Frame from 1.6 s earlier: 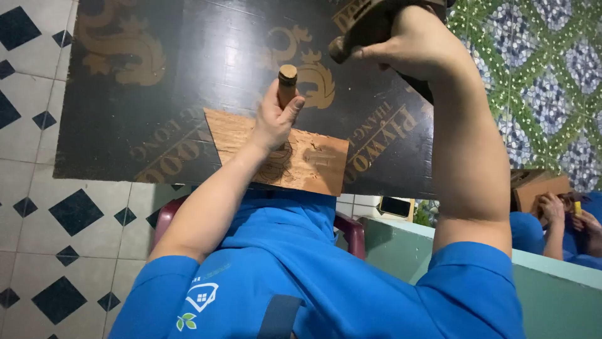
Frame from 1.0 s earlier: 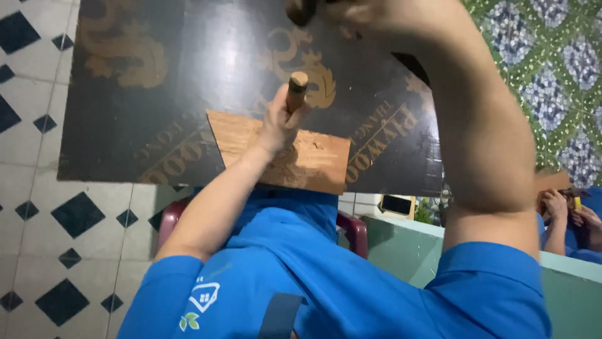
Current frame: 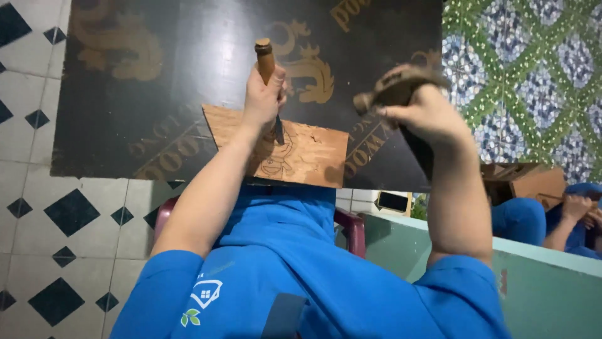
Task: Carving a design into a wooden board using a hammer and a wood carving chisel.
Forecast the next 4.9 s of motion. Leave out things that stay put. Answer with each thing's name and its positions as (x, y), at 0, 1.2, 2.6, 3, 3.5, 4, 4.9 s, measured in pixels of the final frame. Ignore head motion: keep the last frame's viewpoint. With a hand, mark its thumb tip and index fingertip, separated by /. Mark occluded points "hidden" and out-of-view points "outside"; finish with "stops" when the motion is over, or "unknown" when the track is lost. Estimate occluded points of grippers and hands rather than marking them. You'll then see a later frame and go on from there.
wood-handled carving chisel: (271, 89) (270, 102) (295, 111) (294, 110) (269, 99) (283, 107) (292, 111)
claw hammer with dark handle: (406, 113) (394, 135) (377, 58) (362, 43) (401, 119) (394, 151) (397, 149)
left hand: (282, 68)/(279, 71) (284, 90)/(278, 92) (310, 109)/(301, 106) (311, 111)/(300, 105) (280, 93)/(282, 92) (294, 102)/(297, 96) (308, 107)/(303, 101)
right hand: (381, 114)/(383, 92) (373, 131)/(382, 135) (333, 69)/(326, 70) (336, 56)/(323, 36) (369, 118)/(374, 88) (371, 151)/(382, 120) (362, 141)/(368, 131)

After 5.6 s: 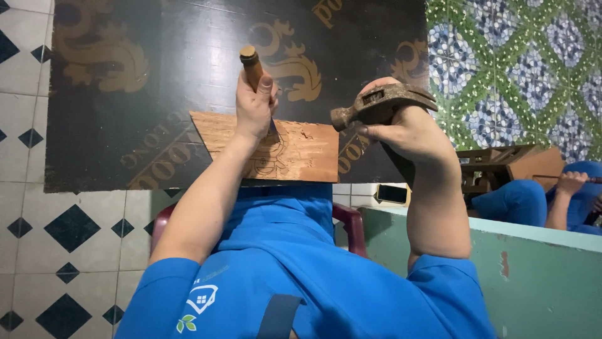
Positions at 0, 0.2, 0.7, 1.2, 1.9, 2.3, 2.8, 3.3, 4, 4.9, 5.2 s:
wood-handled carving chisel: (261, 90) (258, 89) (271, 97) (277, 102) (285, 104) (286, 108) (288, 107) (288, 107) (268, 94) (296, 99) (243, 96)
claw hammer with dark handle: (386, 127) (388, 128) (388, 132) (388, 134) (392, 99) (375, 29) (382, 43) (364, 59) (383, 147) (380, 39) (398, 117)
left hand: (266, 71)/(265, 79) (262, 69)/(262, 74) (285, 87)/(283, 89) (295, 96)/(289, 92) (300, 104)/(296, 99) (300, 107)/(292, 103) (302, 109)/(294, 103) (304, 108)/(296, 107) (283, 85)/(282, 87) (310, 99)/(303, 92) (223, 66)/(245, 78)
right hand: (350, 127)/(353, 102) (351, 129)/(355, 114) (353, 129)/(356, 102) (355, 135)/(359, 106) (355, 101)/(363, 65) (338, 51)/(354, 31) (342, 61)/(315, 53) (322, 76)/(339, 65) (365, 135)/(367, 122) (334, 48)/(340, 53) (386, 93)/(384, 72)

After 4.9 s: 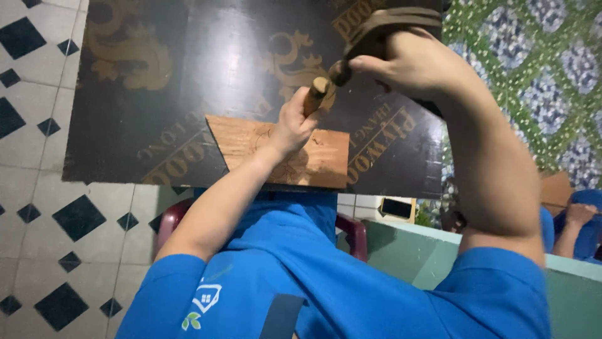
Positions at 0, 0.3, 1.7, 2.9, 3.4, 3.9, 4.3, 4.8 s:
wood-handled carving chisel: (309, 108) (258, 102) (282, 110) (293, 112) (288, 111) (289, 114) (279, 125) (258, 141)
claw hammer with dark handle: (395, 57) (408, 132) (385, 175) (390, 155) (406, 72) (344, 31) (390, 105) (361, 168)
left hand: (322, 109)/(316, 102) (241, 73)/(261, 86) (289, 101)/(292, 100) (305, 108)/(305, 106) (299, 110)/(298, 107) (304, 109)/(300, 112) (293, 123)/(295, 120) (281, 140)/(279, 131)
right hand: (351, 63)/(355, 68) (397, 109)/(397, 88) (382, 153)/(376, 148) (375, 140)/(373, 124) (373, 58)/(375, 38) (268, 19)/(281, 39) (356, 89)/(359, 82) (337, 151)/(347, 134)

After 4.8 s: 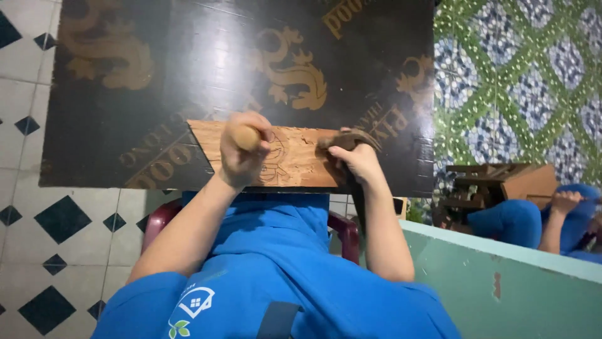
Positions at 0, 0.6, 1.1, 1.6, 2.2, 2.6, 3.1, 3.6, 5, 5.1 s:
wood-handled carving chisel: (248, 143) (299, 193) (253, 124) (189, 132) (220, 183) (278, 195) (287, 204) (245, 93) (272, 98) (272, 96)
claw hammer with dark handle: (354, 168) (347, 170) (357, 192) (353, 203) (340, 181) (339, 164) (322, 143) (360, 168) (366, 178) (364, 176)
wooden board with cartoon drawing: (275, 154) (271, 151) (272, 152) (270, 155) (276, 125) (290, 127) (272, 147) stops
left hand: (272, 143)/(270, 132) (315, 208)/(319, 205) (264, 124)/(275, 120) (216, 139)/(214, 128) (243, 192)/(237, 172) (302, 209)/(298, 193) (311, 219)/(306, 210) (233, 66)/(249, 66) (289, 92)/(275, 71) (287, 86)/(276, 71)
right hand: (330, 150)/(340, 133) (327, 158)/(334, 152) (329, 174)/(344, 167) (322, 192)/(334, 190) (306, 168)/(323, 161) (309, 155)/(324, 134) (299, 138)/(305, 132) (343, 149)/(350, 161) (354, 159)/(355, 173) (352, 156)/(354, 169)

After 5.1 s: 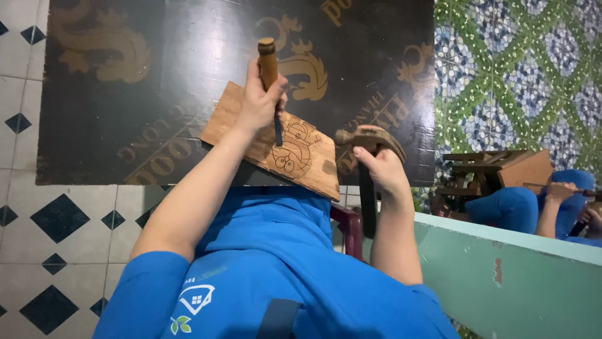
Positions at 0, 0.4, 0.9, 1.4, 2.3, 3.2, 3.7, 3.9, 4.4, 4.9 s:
wood-handled carving chisel: (272, 89) (275, 91) (272, 91) (267, 90) (282, 95) stops
claw hammer with dark handle: (367, 169) (360, 132) (356, 119) (355, 119) (360, 103) (357, 100) (358, 97) (358, 96) (357, 95) (368, 33)
left hand: (288, 78)/(276, 63) (289, 74)/(283, 62) (284, 72)/(278, 65) (276, 65)/(272, 68) (298, 84)/(289, 68) (299, 86)/(291, 70) (300, 86)/(294, 70) (297, 86)/(290, 68) (303, 87)/(299, 70) (297, 87)/(294, 73)
right hand: (354, 149)/(356, 161) (345, 110)/(347, 89) (335, 98)/(338, 75) (335, 99)/(336, 76) (337, 85)/(339, 58) (332, 81)/(335, 54) (330, 79)/(332, 51) (332, 78)/(334, 49) (328, 79)/(330, 47) outside/(348, 27)

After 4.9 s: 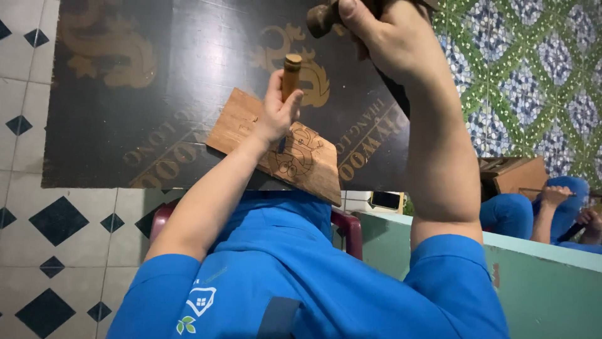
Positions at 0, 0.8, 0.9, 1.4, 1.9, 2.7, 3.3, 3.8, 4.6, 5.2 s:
claw hammer with dark handle: (373, 40) (367, 53) (366, 52) (364, 53) (365, 54) (363, 56) (364, 58) (361, 58) (359, 41) (348, 37)
left hand: (301, 91)/(297, 78) (296, 89)/(290, 75) (295, 88)/(289, 76) (298, 90)/(290, 74) (298, 92)/(293, 77) (298, 91)/(292, 77) (300, 92)/(296, 78) (300, 92)/(296, 81) (303, 100)/(298, 84) (299, 103)/(297, 85)
right hand: (341, 2)/(353, 34) (333, 33)/(354, 72) (333, 34)/(351, 75) (329, 32)/(350, 73) (330, 34)/(350, 74) (327, 37)/(349, 77) (328, 37)/(347, 83) (326, 39)/(346, 77) (324, 18)/(336, 55) (303, 32)/(308, 49)

